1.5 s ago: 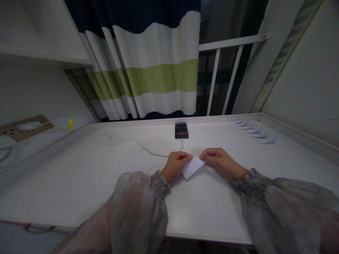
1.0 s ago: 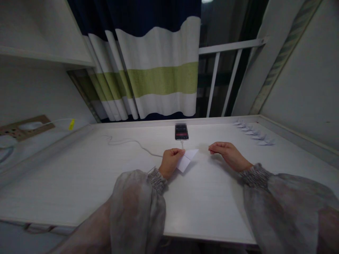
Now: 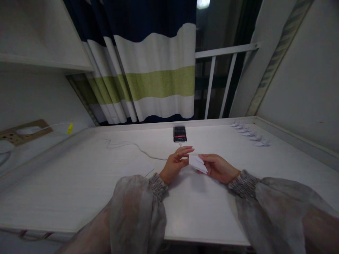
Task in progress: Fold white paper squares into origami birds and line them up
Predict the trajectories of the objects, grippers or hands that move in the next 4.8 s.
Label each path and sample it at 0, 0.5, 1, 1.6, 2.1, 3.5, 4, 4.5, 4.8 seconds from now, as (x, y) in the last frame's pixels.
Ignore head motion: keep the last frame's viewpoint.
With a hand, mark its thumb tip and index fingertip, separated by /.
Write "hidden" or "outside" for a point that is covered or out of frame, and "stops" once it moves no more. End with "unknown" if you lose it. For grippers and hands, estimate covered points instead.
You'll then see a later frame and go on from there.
folded white paper: (198, 163) (197, 155) (197, 164) (196, 168) stops
left hand: (191, 160)/(193, 151) (191, 157)/(192, 158) (195, 162)/(194, 164) (193, 160)/(196, 164) (192, 161)/(192, 165) (195, 163)/(194, 166) (195, 162)/(193, 168) (197, 165)/(195, 167) (195, 162)/(195, 166)
right hand: (198, 156)/(197, 160) (196, 158)/(195, 163) (196, 160)/(196, 160) (198, 160)/(193, 159) (202, 164)/(195, 163) (195, 164)/(195, 168) stops

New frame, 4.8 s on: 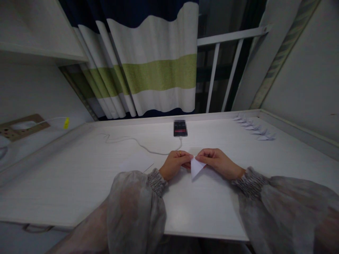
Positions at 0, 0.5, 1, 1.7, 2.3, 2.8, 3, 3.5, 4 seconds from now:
left hand: (196, 157)/(195, 161) (198, 160)/(195, 162) (195, 158)/(194, 159) (195, 157)/(193, 159) (196, 157)/(193, 158) (195, 156)/(192, 157) stops

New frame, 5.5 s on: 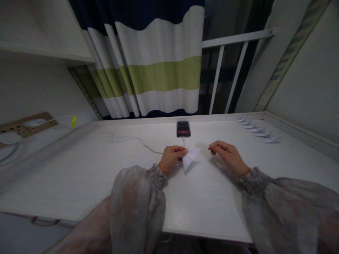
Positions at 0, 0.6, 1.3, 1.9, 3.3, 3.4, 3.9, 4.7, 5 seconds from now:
folded white paper: (189, 157) (198, 162) (197, 167) (199, 157) (191, 153) (190, 153) (193, 154) (197, 157) (197, 157)
left hand: (190, 151)/(189, 153) (196, 152)/(196, 153) (199, 157)/(194, 162) (200, 161)/(196, 157) (196, 155)/(189, 150) (196, 153)/(190, 152) (196, 152)/(191, 150) (196, 153)/(194, 159) (197, 153)/(194, 158)
right hand: (210, 146)/(210, 151) (199, 156)/(203, 160) (198, 158)/(201, 163) (203, 152)/(206, 156) (197, 157)/(197, 158) (196, 158)/(196, 159) (197, 157)/(196, 159) (197, 158)/(198, 158) (197, 158)/(198, 157)

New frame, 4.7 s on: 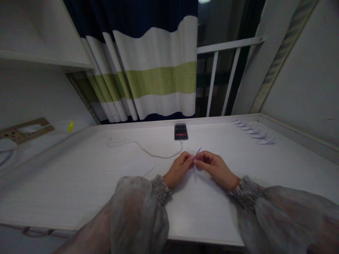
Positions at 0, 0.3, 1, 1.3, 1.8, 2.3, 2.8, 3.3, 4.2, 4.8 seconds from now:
left hand: (194, 157)/(192, 162) (194, 156)/(192, 162) (195, 156)/(192, 161) (196, 157)/(193, 162) (195, 156)/(193, 161) (198, 160)/(189, 152) (194, 153)/(194, 151) (197, 158)/(198, 160) (192, 157)/(191, 155) (194, 158)/(193, 156)
right hand: (194, 162)/(196, 161) (194, 162)/(196, 160) (195, 162)/(197, 160) (195, 162)/(196, 159) (196, 163)/(196, 160) (196, 160)/(196, 153) (201, 160)/(193, 154) (195, 159)/(193, 158) (197, 168)/(192, 149) (195, 158)/(194, 159)

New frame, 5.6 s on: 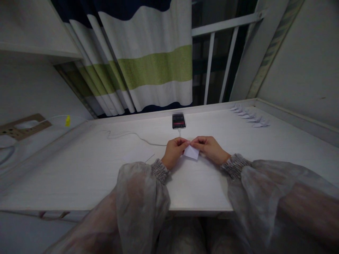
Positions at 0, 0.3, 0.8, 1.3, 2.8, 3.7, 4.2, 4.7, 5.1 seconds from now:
folded white paper: (192, 150) (189, 149) (188, 149) (190, 154) (194, 150) (187, 145) (186, 143) (189, 140) (191, 140)
left hand: (191, 143)/(189, 145) (187, 141)/(186, 143) (184, 139)/(183, 143) (191, 144)/(188, 147) (191, 148)/(188, 145) (189, 144)/(182, 137) (188, 142)/(181, 136) (183, 135)/(185, 138) (188, 145)/(189, 137)
right hand: (190, 144)/(191, 147) (192, 144)/(192, 146) (194, 143)/(195, 146) (188, 146)/(191, 150) (191, 143)/(194, 148) (194, 138)/(198, 144) (195, 137)/(197, 140) (194, 140)/(195, 136) (195, 140)/(197, 137)

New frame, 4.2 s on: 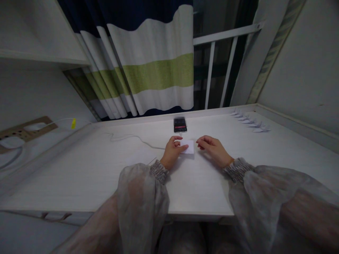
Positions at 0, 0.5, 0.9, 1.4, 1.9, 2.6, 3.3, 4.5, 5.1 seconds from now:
left hand: (189, 146)/(182, 139) (185, 139)/(187, 142) (189, 149)/(190, 141) (191, 153)/(190, 146) (191, 151)/(187, 147) (191, 148)/(186, 149) (189, 145)/(185, 145) (188, 143)/(184, 144) (188, 153)/(187, 151)
right hand: (196, 141)/(198, 144) (195, 144)/(196, 141) (197, 145)/(198, 141) (196, 146)/(198, 145) (194, 150)/(195, 146) (195, 147)/(198, 147) (195, 146)/(198, 147) (195, 145)/(199, 143) (196, 153)/(198, 149)

